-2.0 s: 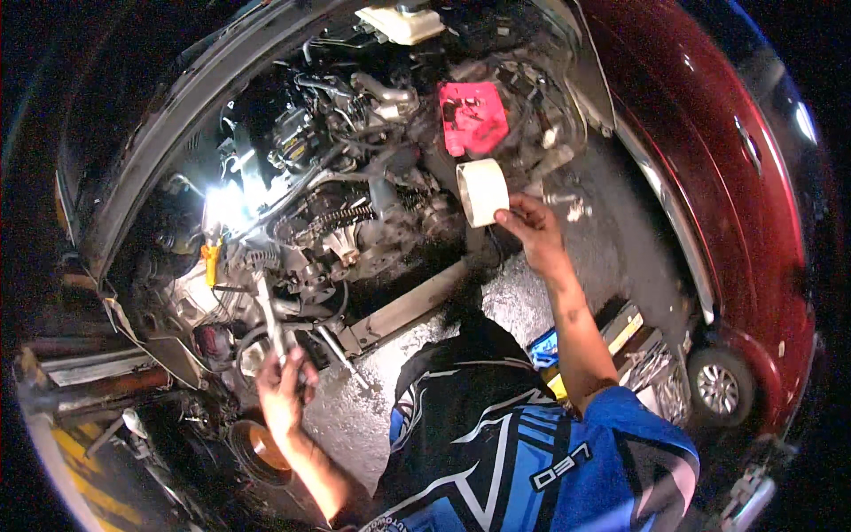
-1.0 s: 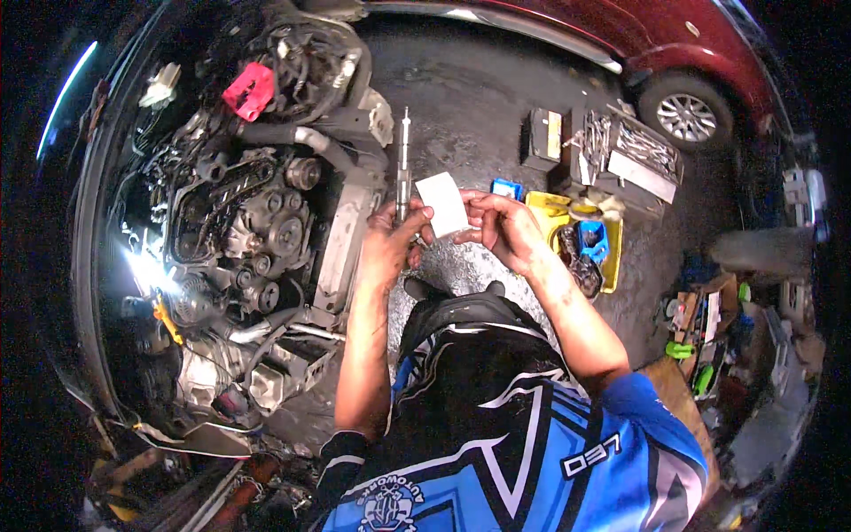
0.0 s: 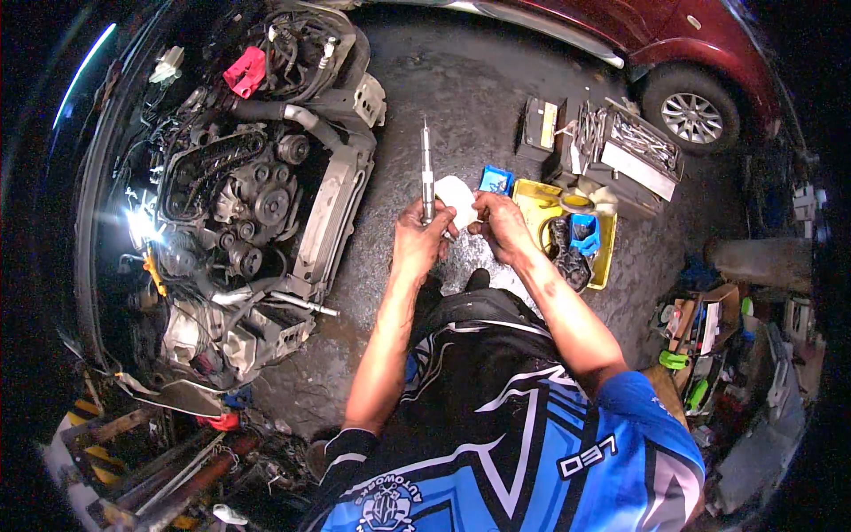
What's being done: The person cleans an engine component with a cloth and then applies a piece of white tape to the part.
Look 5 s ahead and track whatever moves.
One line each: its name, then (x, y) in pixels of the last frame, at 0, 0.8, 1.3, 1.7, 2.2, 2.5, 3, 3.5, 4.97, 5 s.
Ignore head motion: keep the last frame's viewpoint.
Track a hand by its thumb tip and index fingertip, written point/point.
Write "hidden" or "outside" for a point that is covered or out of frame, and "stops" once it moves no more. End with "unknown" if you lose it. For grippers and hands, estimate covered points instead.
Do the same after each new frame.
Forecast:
metal fuel injector: (427, 177) (420, 186) (415, 187) (410, 186) (402, 185) (399, 185) (404, 187) (402, 189) (383, 199) (385, 198)
roll of white masking tape: (455, 202) (449, 203) (445, 201) (440, 198) (436, 197) (433, 197) (434, 201) (433, 203) (425, 212) (425, 212)
left hand: (453, 210)/(446, 211) (447, 212)/(445, 216) (446, 213)/(441, 216) (438, 210)/(433, 213) (431, 207)/(429, 214) (427, 206)/(427, 214) (432, 209)/(430, 214) (429, 211)/(427, 216) (413, 217)/(417, 223) (410, 216)/(414, 222)
right hand: (477, 202)/(469, 202) (470, 207)/(460, 209) (469, 203)/(458, 204) (467, 199)/(455, 201) (463, 202)/(457, 192) (460, 203)/(460, 192) (462, 209)/(466, 202) (459, 207)/(461, 198) (464, 221)/(457, 212) (465, 221)/(457, 211)

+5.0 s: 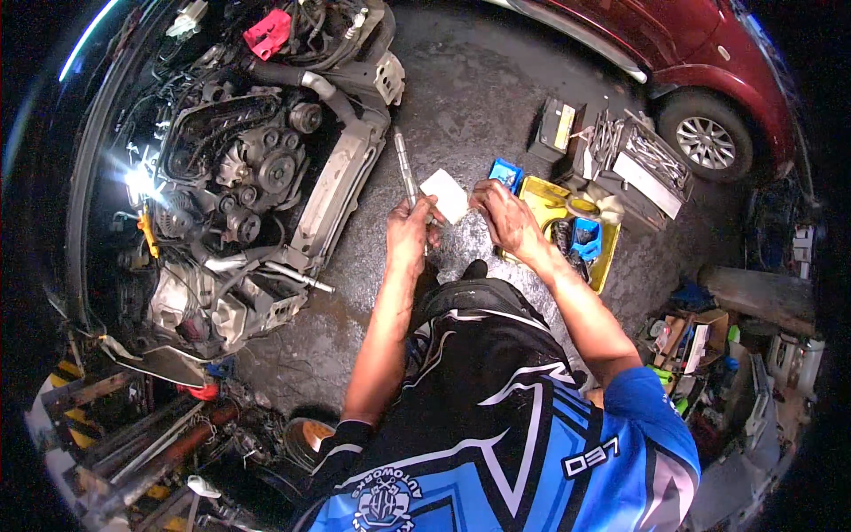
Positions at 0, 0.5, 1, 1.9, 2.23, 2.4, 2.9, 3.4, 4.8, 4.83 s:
metal fuel injector: (406, 176) (416, 180) (449, 192) (430, 189) (437, 209) (445, 218) (449, 224) (456, 222) (468, 103) (466, 92)
roll of white masking tape: (445, 196) (450, 201) (459, 223) (474, 234) (495, 218) (493, 211) (491, 216) (494, 223) (498, 104) (496, 94)
left hand: (430, 197)/(433, 204) (432, 200)/(440, 204) (463, 226)/(445, 214) (444, 214)/(431, 208) (442, 232)/(423, 218) (445, 241)/(428, 228) (440, 252)/(428, 235) (439, 249)/(438, 218) (471, 110)/(479, 89) (469, 100)/(476, 80)
right hand: (485, 210)/(478, 198) (477, 207)/(474, 199) (466, 208)/(463, 210) (471, 215)/(472, 212) (497, 199)/(496, 194) (494, 191)/(495, 185) (487, 193)/(491, 189) (485, 194)/(492, 193) (494, 98)/(497, 91) (494, 91)/(496, 85)

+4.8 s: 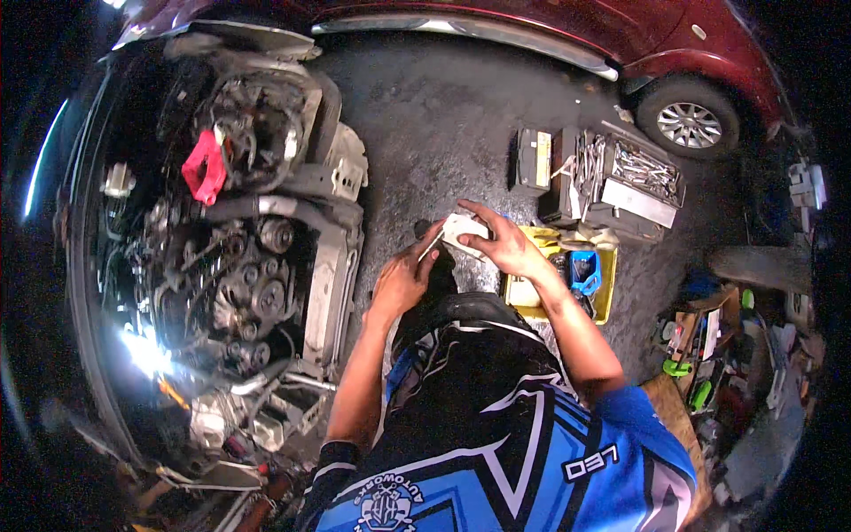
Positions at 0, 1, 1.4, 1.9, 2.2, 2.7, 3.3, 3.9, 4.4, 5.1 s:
metal fuel injector: (431, 246) (394, 53) (383, 15) outside outside (343, 2) outside (374, 2) (365, 29) (324, 47)
roll of white masking tape: (465, 234) (392, 50) (367, 5) outside outside outside (361, 9) (333, 17) (327, 14) (333, 62)
left hand: (436, 257)/(440, 225) (399, 53)/(399, 44) (390, 13)/(385, 15) outside outside outside/(339, 7) outside outside/(373, 13) (373, 23)/(369, 37) (327, 39)/(324, 56)
right hand: (461, 237)/(463, 214) (407, 37)/(403, 51) (372, 3)/(363, 7) outside outside outside (382, 5)/(376, 14) (354, 13)/(344, 17) (340, 3)/(327, 17) (360, 51)/(342, 62)

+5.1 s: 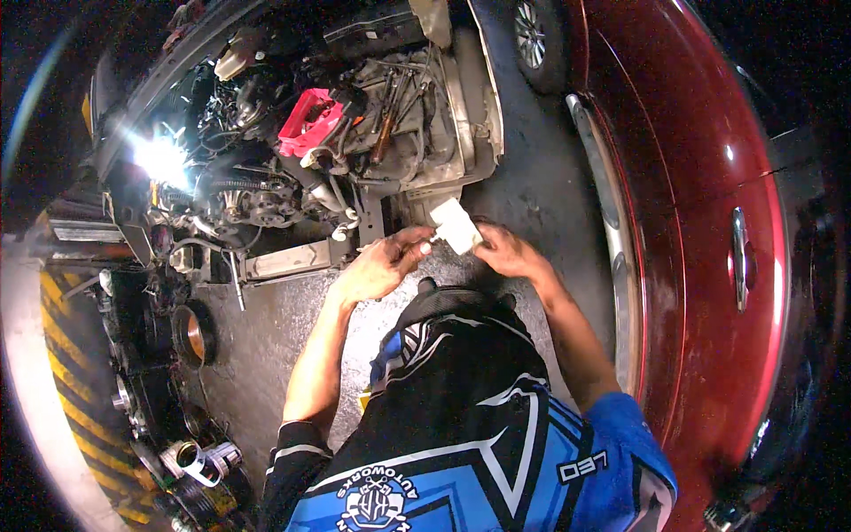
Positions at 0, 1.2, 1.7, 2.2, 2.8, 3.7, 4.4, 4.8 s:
metal fuel injector: (431, 239) (332, 285) (263, 308) (175, 321) (166, 279) (164, 298) (256, 464) (298, 476)
roll of white masking tape: (453, 222) (385, 252) (324, 277) (262, 297) (233, 275) (220, 317) (277, 434) (298, 445)
left hand: (430, 250)/(428, 237) (372, 264)/(361, 262) (312, 290)/(310, 292) (218, 310)/(227, 314) (215, 284)/(220, 288) (206, 298)/(215, 306) (284, 407)/(277, 401) (308, 437)/(302, 427)
right hand: (473, 252)/(460, 230) (386, 238)/(395, 241) (312, 266)/(328, 268) (246, 288)/(255, 272) (221, 275)/(217, 270) (217, 293)/(217, 285) (294, 438)/(302, 428) (323, 457)/(323, 445)

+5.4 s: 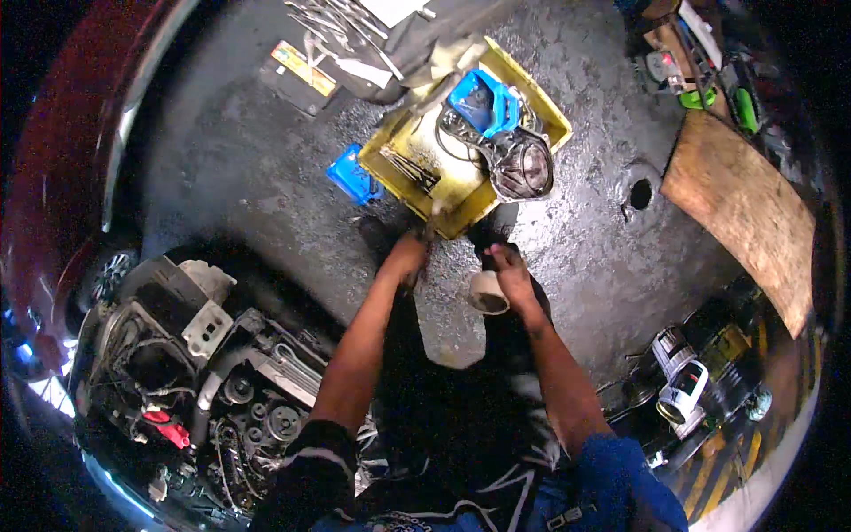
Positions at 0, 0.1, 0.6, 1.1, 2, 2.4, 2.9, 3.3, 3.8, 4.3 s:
metal fuel injector: (427, 233) (429, 195) (410, 170) (411, 164) (405, 157) (409, 163) (409, 163) (409, 163) hidden hidden
roll of white masking tape: (488, 293) (493, 298) (494, 299) (486, 292) (480, 292) (479, 297) (487, 294) (511, 258) (372, 318) (221, 427)
left hand: (433, 238)/(430, 234) (435, 209)/(432, 211) (413, 174)/(409, 174) (406, 164)/(404, 169) (403, 159)/(391, 163) (399, 164)/(395, 166) (429, 231)/(427, 229) (387, 417)/(381, 412) (359, 424)/(365, 417) (407, 439)/(410, 436)
right hand: (488, 254)/(490, 250) (485, 258)/(483, 259) (478, 265)/(475, 263) (469, 254)/(468, 255) (463, 254)/(459, 257) (468, 265)/(459, 262) (485, 268)/(476, 261) (507, 239)/(500, 238) (340, 350)/(341, 338) (223, 465)/(216, 450)

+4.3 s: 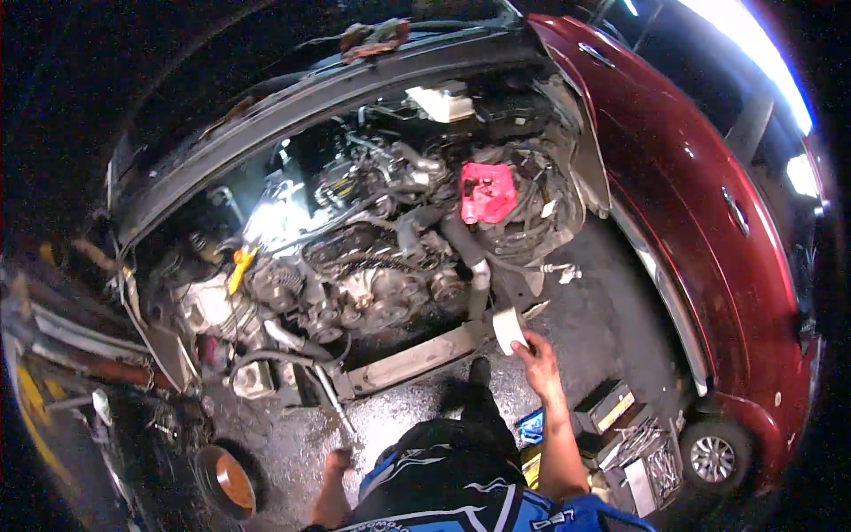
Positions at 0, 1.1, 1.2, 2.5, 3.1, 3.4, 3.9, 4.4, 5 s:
roll of white masking tape: (509, 331) (504, 97) stops
dirty pinkish rag: (375, 39) (375, 39) (375, 39) (383, 30) (281, 270) (322, 240) (323, 251) (324, 231) (424, 165)
left hand: (353, 450)/(352, 451) (380, 453)/(381, 457) (372, 450)/(374, 453) (282, 412)/(293, 420) (306, 309)/(268, 288) (319, 269)/(287, 239) (338, 260)/(298, 240) (297, 284)/(312, 266) (359, 339)/(348, 331)
right hand: (514, 344)/(519, 335) (505, 68)/(509, 60) (496, 63)/(499, 54) (372, 34)/(381, 22) (288, 324)/(262, 276) (310, 300)/(265, 269) (322, 284)/(313, 235) (320, 252)/(316, 222) (417, 171)/(416, 152)

